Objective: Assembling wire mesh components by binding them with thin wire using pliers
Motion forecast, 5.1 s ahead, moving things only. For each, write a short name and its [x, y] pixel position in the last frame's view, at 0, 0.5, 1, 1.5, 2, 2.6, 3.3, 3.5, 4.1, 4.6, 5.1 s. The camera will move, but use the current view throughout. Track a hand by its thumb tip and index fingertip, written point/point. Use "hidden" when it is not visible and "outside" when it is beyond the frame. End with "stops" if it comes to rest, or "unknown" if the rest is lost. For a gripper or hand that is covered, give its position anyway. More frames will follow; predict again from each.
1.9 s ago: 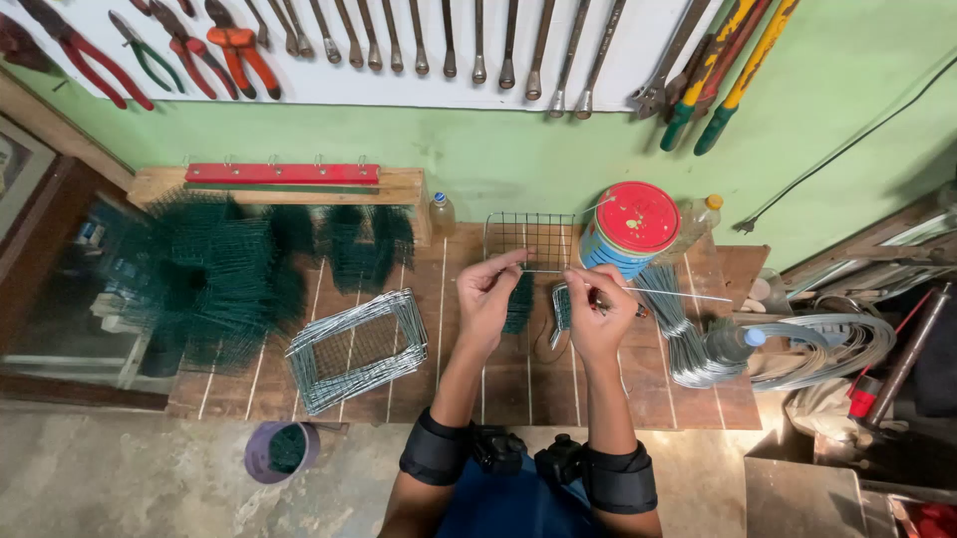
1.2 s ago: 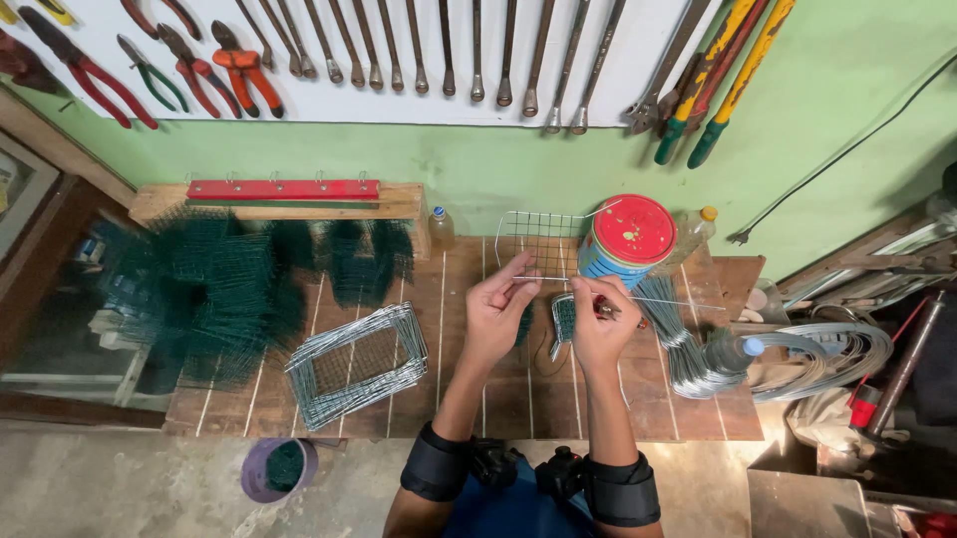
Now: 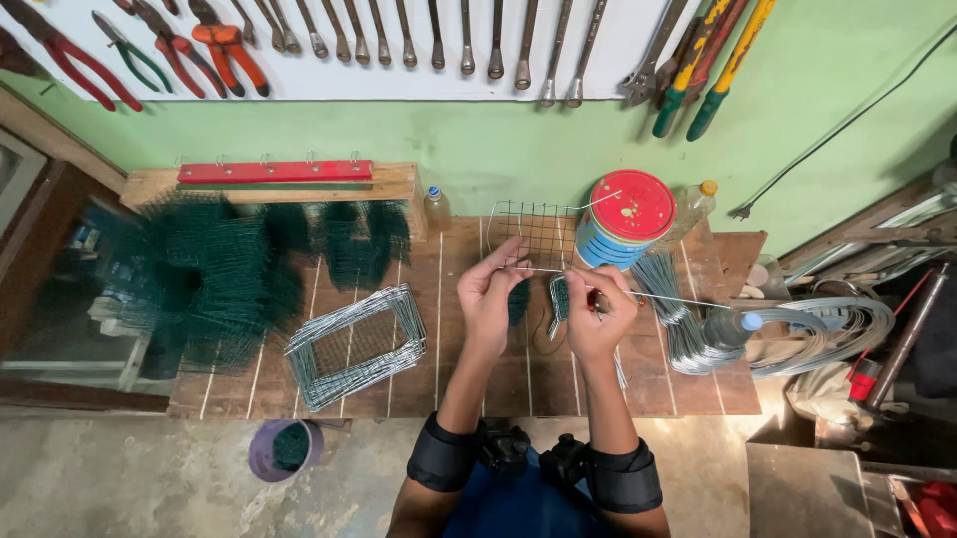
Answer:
bent wire frame with attached mesh: [534, 239] [535, 240] [534, 242] [542, 236] [543, 235] [548, 230] [546, 232] [547, 231] [538, 234] [534, 238] [521, 257]
small red-handled pliers: [597, 303] [599, 305] [601, 305] [605, 303] [607, 302] [611, 298] [605, 303] [609, 302] [603, 299] [599, 298] [584, 319]
left hand: [508, 265]/[517, 238] [516, 264]/[521, 243] [512, 263]/[521, 243] [526, 267]/[526, 237] [532, 264]/[529, 237] [555, 275]/[547, 234] [556, 265]/[540, 237] [557, 272]/[546, 238] [549, 268]/[539, 238] [554, 283]/[546, 242] [538, 292]/[528, 265]
right hand: [569, 273]/[572, 269] [571, 274]/[574, 273] [571, 274]/[574, 270] [576, 272]/[579, 268] [580, 271]/[582, 268] [584, 269]/[584, 268] [578, 272]/[580, 270] [582, 271]/[584, 271] [576, 271]/[578, 270] [571, 274]/[570, 274] [554, 296]/[555, 292]

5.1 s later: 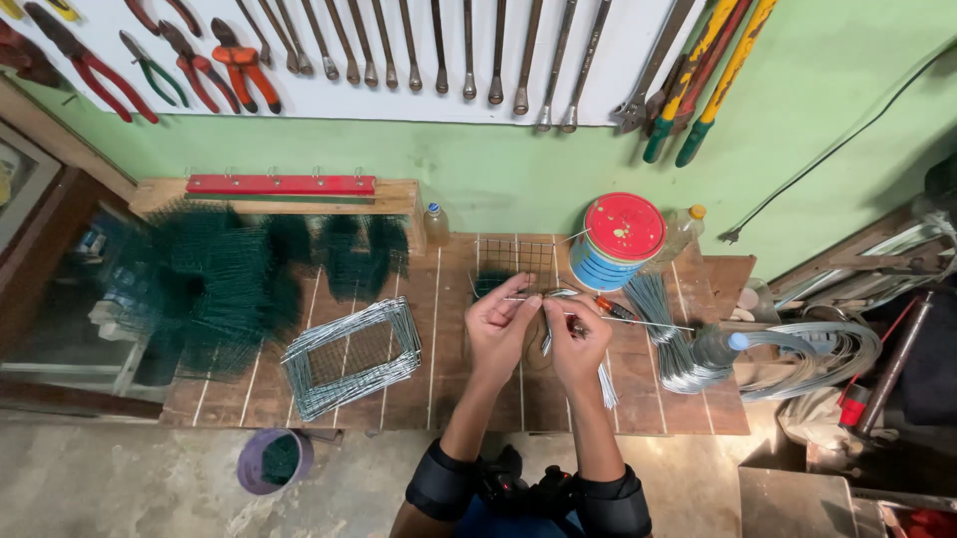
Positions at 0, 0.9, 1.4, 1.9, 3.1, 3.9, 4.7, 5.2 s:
bent wire frame with attached mesh: [517, 266] [511, 269] [516, 272] [525, 324] [553, 382] [569, 305] [566, 298] [555, 295]
small red-handled pliers: [577, 327] [573, 338] [581, 344] [595, 349] [616, 450] [622, 331] [627, 326] [646, 326]
left hand: [534, 300]/[524, 274] [527, 303]/[520, 276] [523, 310]/[514, 275] [483, 305]/[475, 274] [544, 413]/[537, 369] [549, 326]/[546, 320] [565, 321]/[550, 290] [625, 305]/[615, 270]
right hand: [549, 304]/[550, 301] [544, 313]/[543, 306] [554, 313]/[551, 306] [563, 346]/[545, 327] [597, 437]/[595, 424] [589, 343]/[600, 329] [596, 338]/[606, 324] [643, 314]/[652, 303]

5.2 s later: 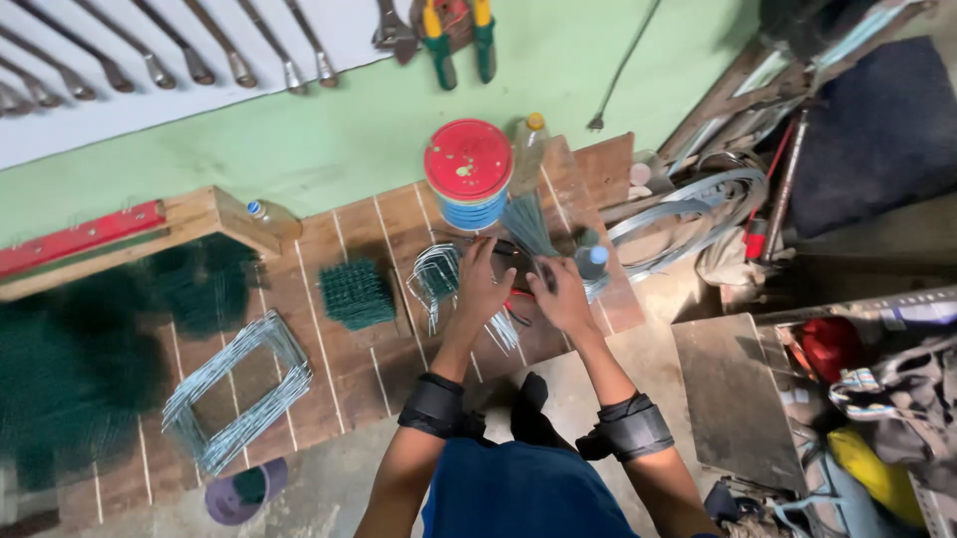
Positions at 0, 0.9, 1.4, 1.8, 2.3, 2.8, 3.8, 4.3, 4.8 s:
bent silver wire frame: hidden hidden hidden hidden hidden hidden [605, 298] [533, 319] [342, 274]
left hand: [513, 271]/[491, 236] [596, 288]/[593, 251] [532, 271]/[517, 237] [480, 296]/[460, 264] [555, 287]/[545, 263] [589, 284]/[580, 263] [599, 297]/[590, 303] [508, 324]/[513, 318] [318, 298]/[316, 289]
right hand: [532, 277]/[539, 259] [609, 286]/[621, 268] [552, 271]/[564, 252] [533, 278]/[538, 264] [599, 282]/[604, 272] [629, 282]/[621, 271] [628, 311]/[620, 304] [553, 327]/[546, 324] [386, 300]/[384, 269]

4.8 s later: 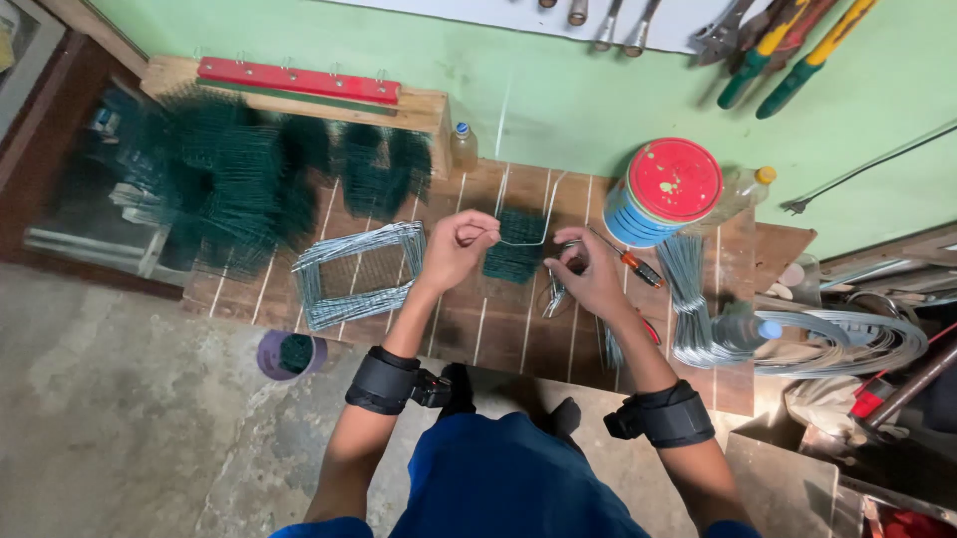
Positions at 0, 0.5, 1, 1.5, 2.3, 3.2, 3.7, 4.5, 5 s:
bent silver wire frame: [523, 224] [439, 205] [434, 198] [434, 202] [436, 201] [435, 200] [429, 204] [417, 208] [418, 208]
small green mesh square: hidden hidden hidden hidden [546, 221] [567, 215] [558, 236] [549, 225] [553, 220]
left hand: [496, 235]/[497, 227] [416, 218]/[417, 203] [413, 213]/[414, 197] [413, 217]/[413, 201] [423, 215]/[424, 197] [409, 219]/[408, 201] [404, 222]/[404, 204] stops
right hand: [548, 265]/[559, 237] [526, 274]/[534, 204] [526, 259]/[541, 205] [528, 248]/[541, 204] [560, 208]/[561, 203] [611, 194]/[595, 205] [584, 216]/[571, 230] [573, 205]/[560, 213] [577, 204]/[566, 209]

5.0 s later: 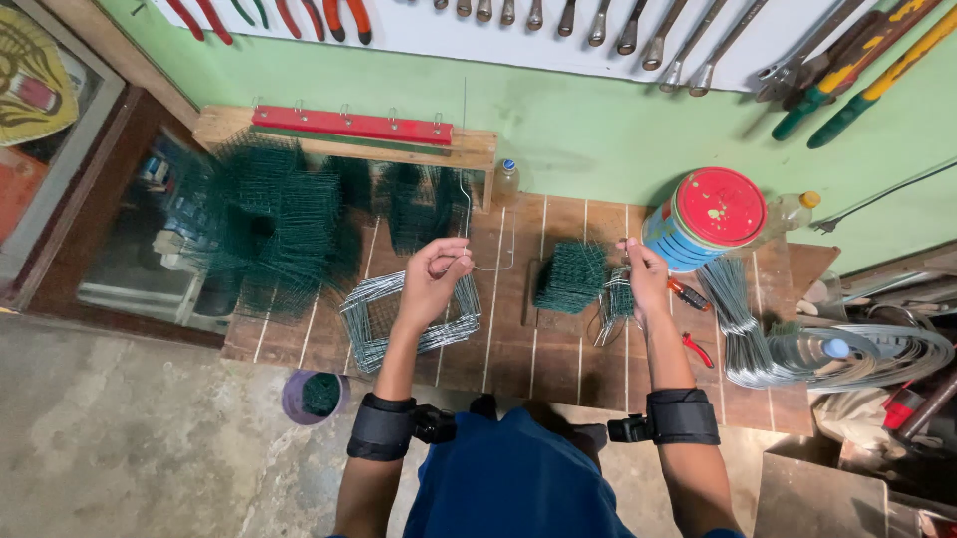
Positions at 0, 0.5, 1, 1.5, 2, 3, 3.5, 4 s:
bent silver wire frame: [487, 245] [533, 257] [540, 260] [550, 262] [555, 262] [534, 241] [527, 235] [520, 238]
small green mesh square: [606, 256] [566, 250] [564, 241] [574, 238] [564, 235] [541, 230] [533, 228] [525, 228]
left hand: [467, 261]/[466, 244] [493, 262]/[493, 230] [499, 259]/[505, 237] [506, 260]/[514, 238] [518, 268]/[530, 242] [532, 265]/[514, 212] [534, 267]/[516, 221] [525, 270]/[507, 211]
right hand: [631, 240]/[618, 245] [579, 224]/[576, 238] [569, 235]/[574, 241] [569, 245]/[587, 224] [565, 236]/[575, 233] [597, 224]/[582, 222] [589, 228]/[577, 216] [578, 230]/[566, 225]

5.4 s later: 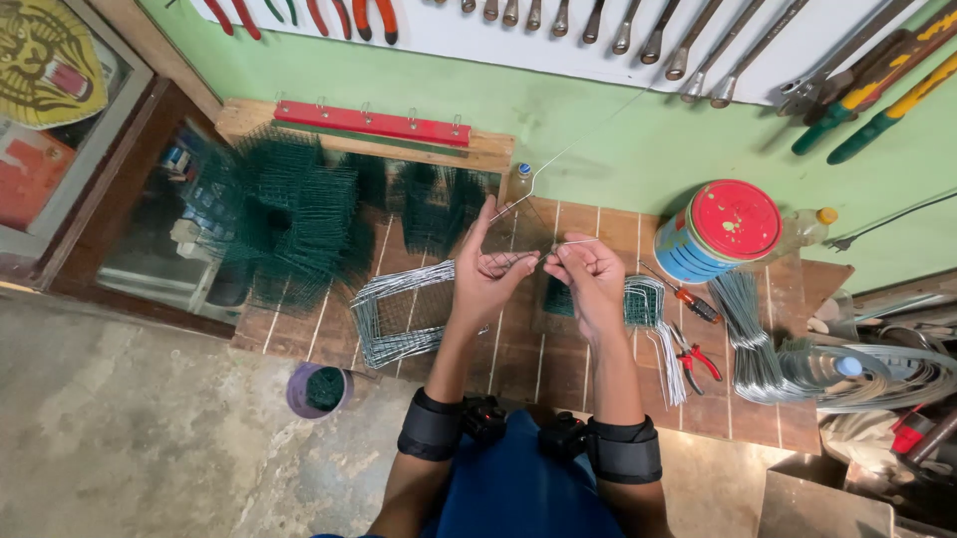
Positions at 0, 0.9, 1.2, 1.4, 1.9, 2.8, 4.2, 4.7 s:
bent silver wire frame: [523, 235] [526, 234] [527, 233] [528, 233] [532, 237] [539, 242] [565, 241] [562, 238]
small green mesh square: [525, 230] [527, 229] [530, 228] [531, 229] [535, 233] [544, 236] [574, 236] [568, 233]
left hand: [527, 259]/[489, 198] [534, 262]/[518, 213] [537, 267]/[519, 216] [540, 269]/[526, 219] [541, 264]/[529, 220] [548, 270]/[540, 223] [572, 275]/[574, 231] [572, 266]/[569, 225]
right hand: [566, 250]/[565, 236] [571, 251]/[568, 234] [576, 251]/[572, 233] [580, 250]/[578, 234] [582, 250]/[581, 233] [577, 255]/[589, 234] [609, 259]/[622, 247] [606, 253]/[620, 242]

